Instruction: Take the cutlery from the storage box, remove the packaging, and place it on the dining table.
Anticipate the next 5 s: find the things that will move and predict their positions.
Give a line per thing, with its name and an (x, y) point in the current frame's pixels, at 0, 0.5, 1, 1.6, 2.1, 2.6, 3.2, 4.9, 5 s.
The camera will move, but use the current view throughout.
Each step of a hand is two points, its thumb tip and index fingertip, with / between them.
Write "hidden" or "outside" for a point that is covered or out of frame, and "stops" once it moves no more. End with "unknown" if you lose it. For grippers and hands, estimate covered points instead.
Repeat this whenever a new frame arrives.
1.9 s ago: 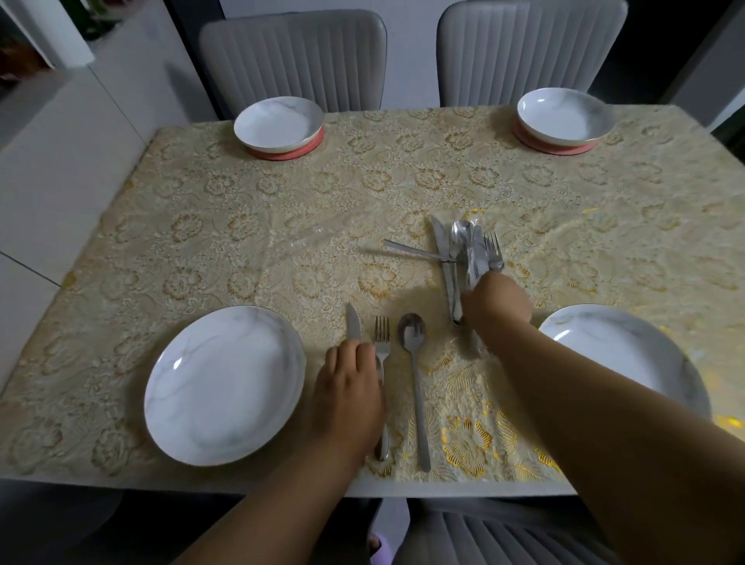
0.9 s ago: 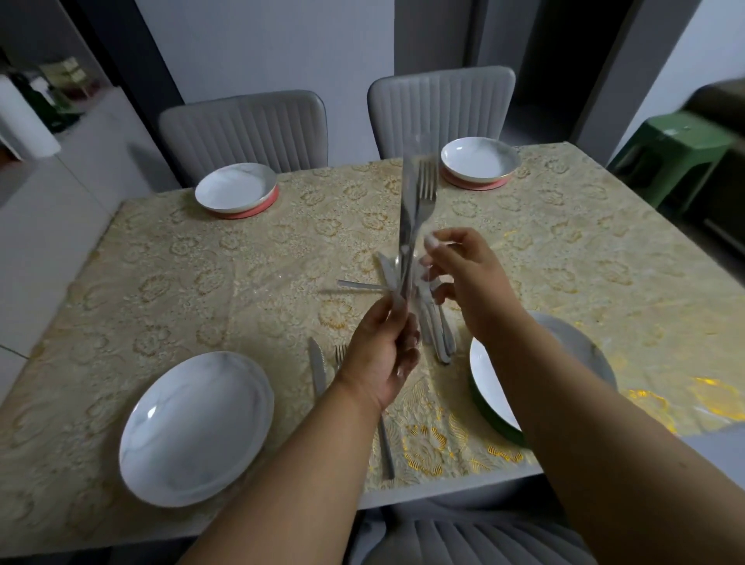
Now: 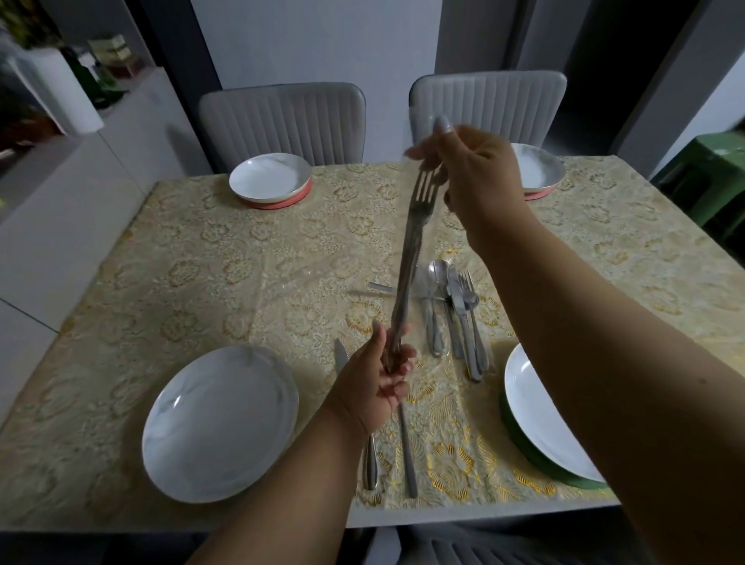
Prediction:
steel table knife: (405, 274) (404, 277) (400, 290) (375, 279) (399, 308) (407, 315) (453, 272) (369, 274) (388, 273)
steel fork: (409, 266) (409, 273) (401, 295) (376, 283) (401, 306) (409, 314) (454, 266) (364, 262) (386, 264)
clear plastic sleeve: (411, 245) (412, 251) (405, 273) (376, 252) (410, 261) (417, 281) (457, 264) hidden hidden
left hand: (381, 322)/(414, 330) (383, 312)/(410, 323) (384, 320)/(409, 330) (381, 311)/(396, 314) (393, 306)/(411, 329) (312, 293)/(299, 286) (440, 290)/(443, 308) (346, 293)/(350, 312) (373, 294)/(380, 311)
right hand: (437, 122)/(411, 160) (438, 169)/(433, 176) (420, 230)/(427, 225) (415, 216)/(419, 226) (399, 276)/(398, 292) (409, 293)/(403, 307) (466, 253)/(453, 264) (461, 227)/(457, 246) (420, 238)/(412, 260)

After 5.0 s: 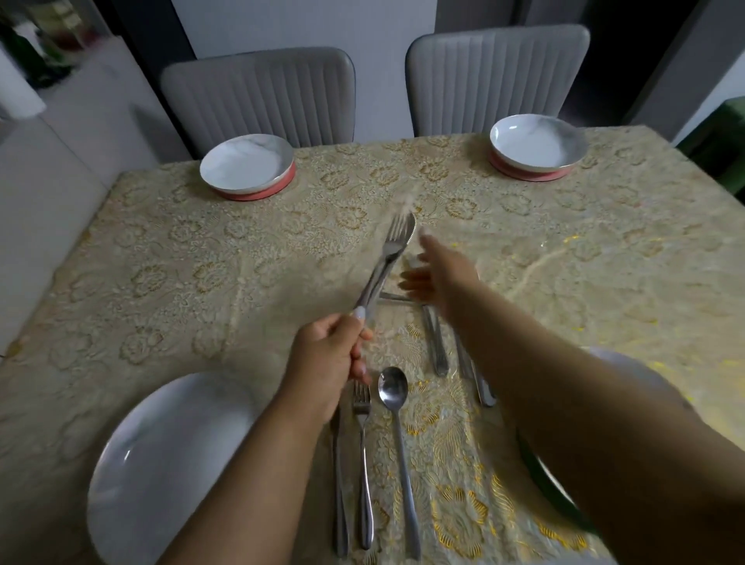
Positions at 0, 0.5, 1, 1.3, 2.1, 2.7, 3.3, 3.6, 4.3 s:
steel table knife: (381, 283) (527, 303) (724, 347) (706, 412) (697, 432) (697, 432) (704, 424) (704, 430) (703, 411)
steel fork: (376, 276) (558, 321) outside outside outside outside outside outside outside
left hand: (361, 312)/(370, 335) (521, 356)/(548, 365) (676, 367)/(704, 392) (664, 391)/(691, 407) (661, 397)/(684, 413) (654, 395)/(680, 413) (656, 395)/(678, 412) (655, 394)/(678, 410) (576, 370)/(591, 379)
right hand: (419, 236)/(411, 263) (522, 304)/(501, 323) (734, 357)/(724, 375) (722, 420)/(722, 435) (736, 416)/(744, 435) outside/(734, 410) (724, 419)/outside outside (729, 427)/(723, 422)

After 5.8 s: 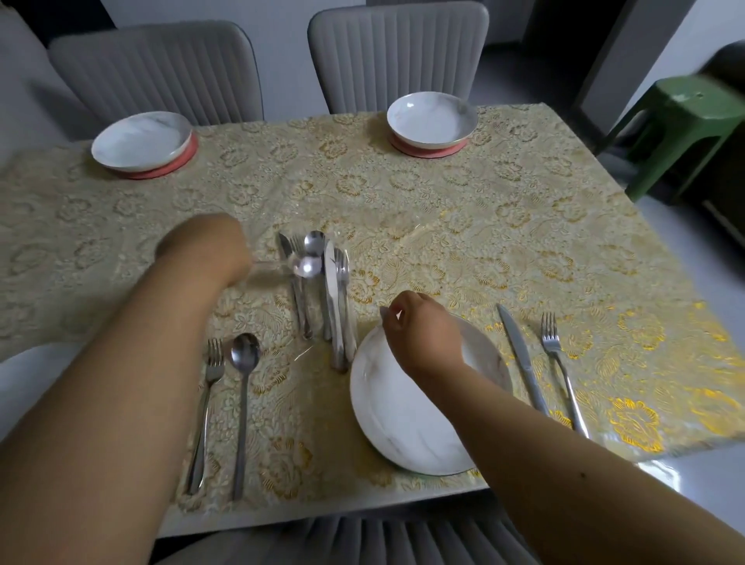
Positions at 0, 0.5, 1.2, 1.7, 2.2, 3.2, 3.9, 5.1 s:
steel spoon: (277, 267) (535, 289) (590, 367) (582, 351) stops
left hand: (229, 266)/(215, 260) (513, 351)/(534, 346) (584, 384)/(586, 396) (608, 361)/(610, 373) outside (731, 72)/(717, 74) (577, 4)/(569, 12) outside
right hand: (386, 302)/(394, 311) (532, 295)/(517, 296) (598, 362)/(587, 362) (621, 344)/(632, 359) outside outside outside outside

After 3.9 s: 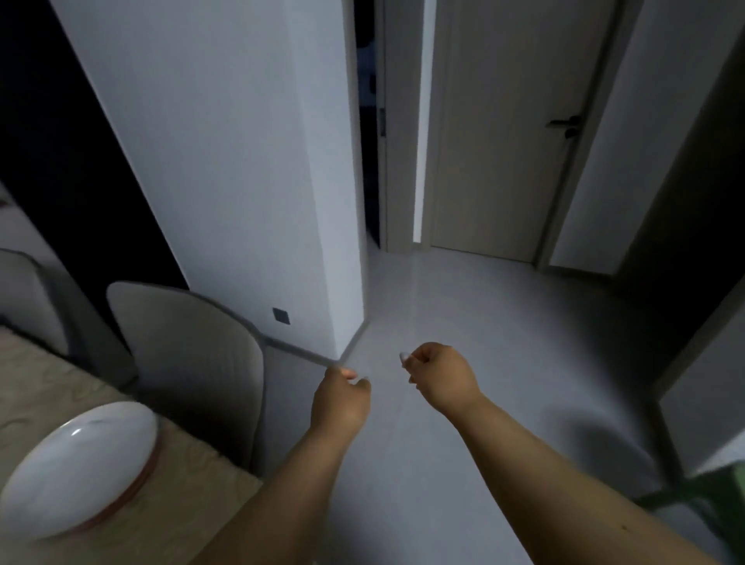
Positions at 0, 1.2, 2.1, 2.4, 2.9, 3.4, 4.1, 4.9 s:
left hand: (361, 382)/(359, 383) (150, 238)/(139, 237) outside outside outside outside outside outside
right hand: (402, 351)/(408, 370) (187, 224)/(198, 233) outside outside outside outside outside outside

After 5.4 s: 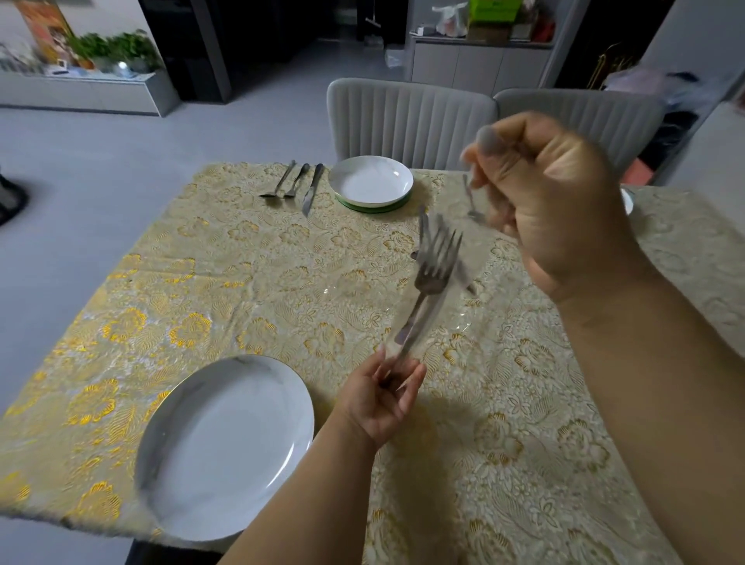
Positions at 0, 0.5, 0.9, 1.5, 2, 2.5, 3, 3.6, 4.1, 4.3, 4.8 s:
steel table knife: (421, 305) (432, 337) (431, 345) (399, 331) (444, 377) (385, 473) (361, 454) (377, 461) (364, 464) (368, 467) (381, 471)
steel fork: (423, 297) (433, 331) (436, 336) (392, 323) (432, 356) (389, 406) (420, 433) (414, 450) (402, 457) (404, 458) (409, 463)
clear plastic sleeve: (435, 274) (440, 321) (464, 305) (506, 305) stops
left hand: (393, 348)/(415, 357) (394, 363)/(403, 361) (395, 382)/(401, 382) (366, 373)/(369, 369) (416, 431)/(432, 428) (391, 485)/(387, 492) (345, 461)/(346, 478) (368, 464)/(354, 463) (360, 465)/(357, 455) (362, 469)/(361, 460) (390, 425)/(372, 421)
right hand: (476, 134)/(470, 152) (459, 238)/(462, 237) (485, 269)/(472, 279) (553, 270)/(539, 296) (420, 338)/(413, 365) (374, 384)/(388, 412) (417, 432)/(412, 438) (416, 435)/(422, 435) (397, 442)/(405, 439) (401, 444)/(409, 438) (434, 347)/(443, 344)

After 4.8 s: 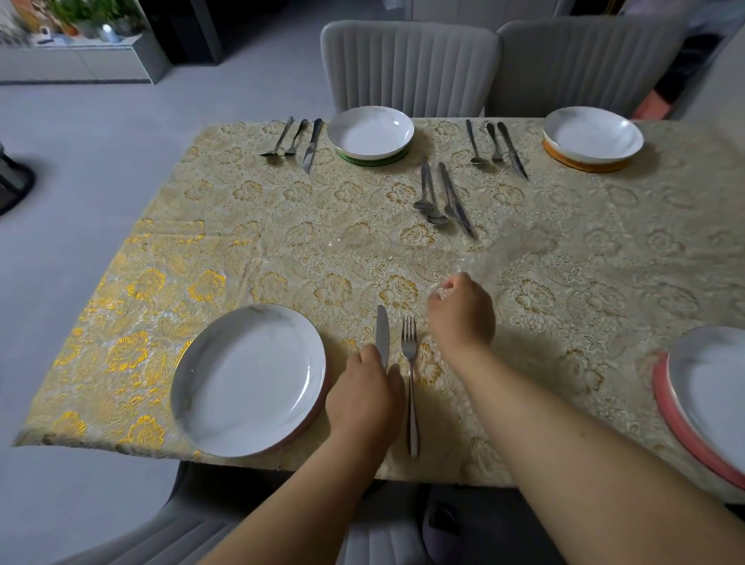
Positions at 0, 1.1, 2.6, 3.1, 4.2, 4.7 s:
steel spoon: (433, 198) (433, 198) (445, 353) (439, 384) stops
left hand: (396, 358)/(380, 356) (406, 297)/(402, 302) (440, 311)/(447, 330) (405, 384)/(407, 389) (429, 280)/(423, 283) (430, 277)/(430, 281)
right hand: (436, 288)/(445, 285) (446, 219)/(446, 210) (438, 348)/(437, 353) (444, 378)/(443, 382) (464, 219)/(481, 210) (487, 226)/(482, 222)

